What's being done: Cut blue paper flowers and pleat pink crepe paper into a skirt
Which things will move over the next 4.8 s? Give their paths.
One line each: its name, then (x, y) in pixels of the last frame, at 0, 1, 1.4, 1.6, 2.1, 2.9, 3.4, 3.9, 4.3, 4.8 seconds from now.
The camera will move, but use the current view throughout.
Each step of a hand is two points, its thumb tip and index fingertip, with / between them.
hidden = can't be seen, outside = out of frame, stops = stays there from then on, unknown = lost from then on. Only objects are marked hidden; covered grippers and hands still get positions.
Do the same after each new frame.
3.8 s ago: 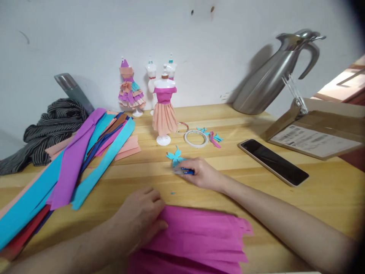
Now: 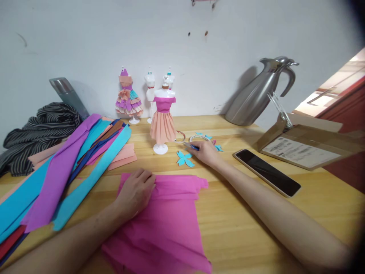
pink crepe paper sheet: (160, 221) (159, 224) (162, 225) (161, 225) (146, 215) (138, 215) (142, 193) (149, 202) (141, 219) (148, 189)
blue thread snips: hidden (228, 134) (199, 156) (197, 156) (204, 161) stops
left hand: (153, 183)/(153, 187) (152, 180)/(155, 177) (149, 179)/(147, 189) (148, 178)/(145, 189) (139, 167)/(126, 179) (136, 168)/(133, 168) (151, 234)/(140, 238) unknown

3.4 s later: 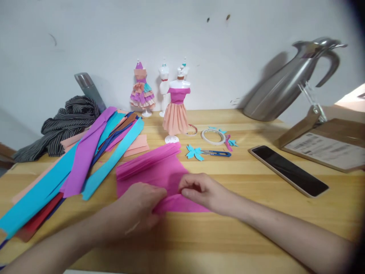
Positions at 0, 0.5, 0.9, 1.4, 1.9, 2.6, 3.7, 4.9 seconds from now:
pink crepe paper sheet: (155, 177) (161, 185) (154, 199) (160, 176) (161, 164) (165, 172) (167, 175) (168, 179)
right hand: (179, 196)/(184, 198) (195, 204)/(175, 191) (196, 202)/(176, 202) (187, 191)/(170, 185) (187, 185)/(178, 182) (186, 174)/(197, 177) (194, 182)/(205, 180) (205, 193)/(212, 189)

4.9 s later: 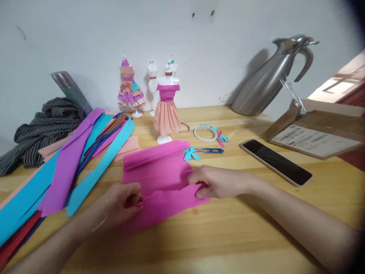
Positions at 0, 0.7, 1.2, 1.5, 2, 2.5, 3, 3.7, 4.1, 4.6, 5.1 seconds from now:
pink crepe paper sheet: (161, 183) (160, 185) (160, 185) (162, 179) (162, 174) (159, 166) (157, 165) (156, 168) (157, 167) (156, 166) (158, 170)
left hand: (138, 204)/(129, 204) (137, 209)/(147, 199) (135, 209)/(149, 191) (137, 198)/(140, 194) (139, 175)/(134, 173) (136, 172)/(134, 168) (135, 167)/(134, 162) (138, 171)/(137, 165) (139, 175)/(138, 167) (135, 170)/(133, 172) (132, 167)/(132, 172)
right hand: (201, 195)/(207, 190) (198, 196)/(202, 189) (199, 192)/(203, 187) (195, 183)/(202, 181) (186, 164)/(197, 166) (185, 161)/(186, 157) (183, 165)/(183, 158) (186, 177)/(178, 150) (183, 161)/(183, 148) (185, 165)/(181, 154) (182, 162)/(186, 162)

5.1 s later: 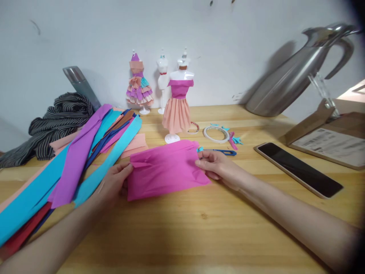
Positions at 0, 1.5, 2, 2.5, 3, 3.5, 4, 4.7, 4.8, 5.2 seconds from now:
pink crepe paper sheet: (165, 170) (168, 169) (169, 167) (172, 165) (173, 163) (174, 157) (172, 153) (174, 157) (174, 158) (173, 160)
left hand: (139, 165)/(138, 170) (139, 163)/(139, 169) (138, 161)/(138, 162) (138, 156)/(135, 159) (150, 155)/(150, 153) (149, 142)/(145, 150) (144, 137)/(144, 138) (137, 140)/(137, 136) (136, 143)/(137, 139) (127, 136)/(138, 145)
right hand: (191, 163)/(196, 163) (192, 161)/(191, 164) (195, 155)/(194, 159) (200, 151)/(200, 152) (205, 153)/(203, 152) (210, 144)/(209, 145) (207, 139)/(207, 135) (213, 144)/(213, 138) (215, 145)/(214, 140) (218, 139)/(212, 146)

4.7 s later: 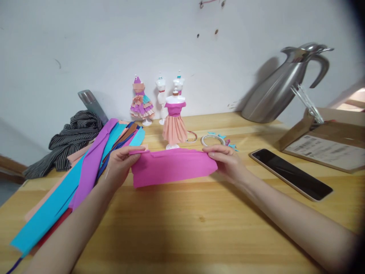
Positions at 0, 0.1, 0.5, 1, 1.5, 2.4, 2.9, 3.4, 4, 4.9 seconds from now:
pink crepe paper sheet: (173, 167) (173, 168) (172, 170) (171, 172) (170, 173) (170, 173) (170, 173) (168, 173) (170, 173) (172, 190)
blue thread snips: hidden hidden hidden hidden hidden hidden hidden hidden (211, 159) (219, 153)
left hand: (142, 154)/(142, 150) (142, 156)/(142, 153) (135, 152)/(143, 158) (147, 163)/(144, 153) (147, 164)/(144, 167) (148, 164)/(145, 163) (147, 162)/(144, 165) (147, 162)/(145, 163) (148, 164)/(147, 162) (148, 166)/(151, 162)
right hand: (205, 155)/(205, 150) (207, 156)/(206, 152) (208, 151)/(205, 156) (198, 156)/(201, 157) (198, 157)/(203, 162) (198, 156)/(202, 161) (197, 157)/(202, 161) (197, 158)/(201, 163) (219, 158)/(216, 157) (220, 156)/(218, 158)

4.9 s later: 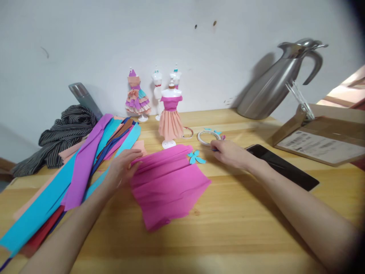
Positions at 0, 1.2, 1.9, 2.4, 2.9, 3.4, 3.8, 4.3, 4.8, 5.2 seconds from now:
pink crepe paper sheet: (168, 185) (151, 212) (165, 221) (165, 203) (172, 200) (169, 193) (169, 197) (168, 201) (163, 188) (166, 167)
blue thread snips: (214, 148) (205, 155) hidden hidden hidden (219, 171) (209, 203) (220, 222) (214, 179) (212, 165)
mini mannequin with pink top and peach skirt: (171, 116) (171, 116) (168, 114) (168, 112) (167, 109) stops
left hand: (143, 162)/(146, 158) (126, 183)/(129, 180) (132, 189)/(137, 184) (131, 176)/(137, 168) (145, 166)/(144, 162) (147, 161)/(150, 161) (149, 162)/(152, 161) (148, 183)/(155, 184) (120, 246)/(145, 203) (147, 179)/(150, 168)
right hand: (215, 151)/(213, 153) (197, 156)/(193, 154) (171, 141)/(167, 141) unknown

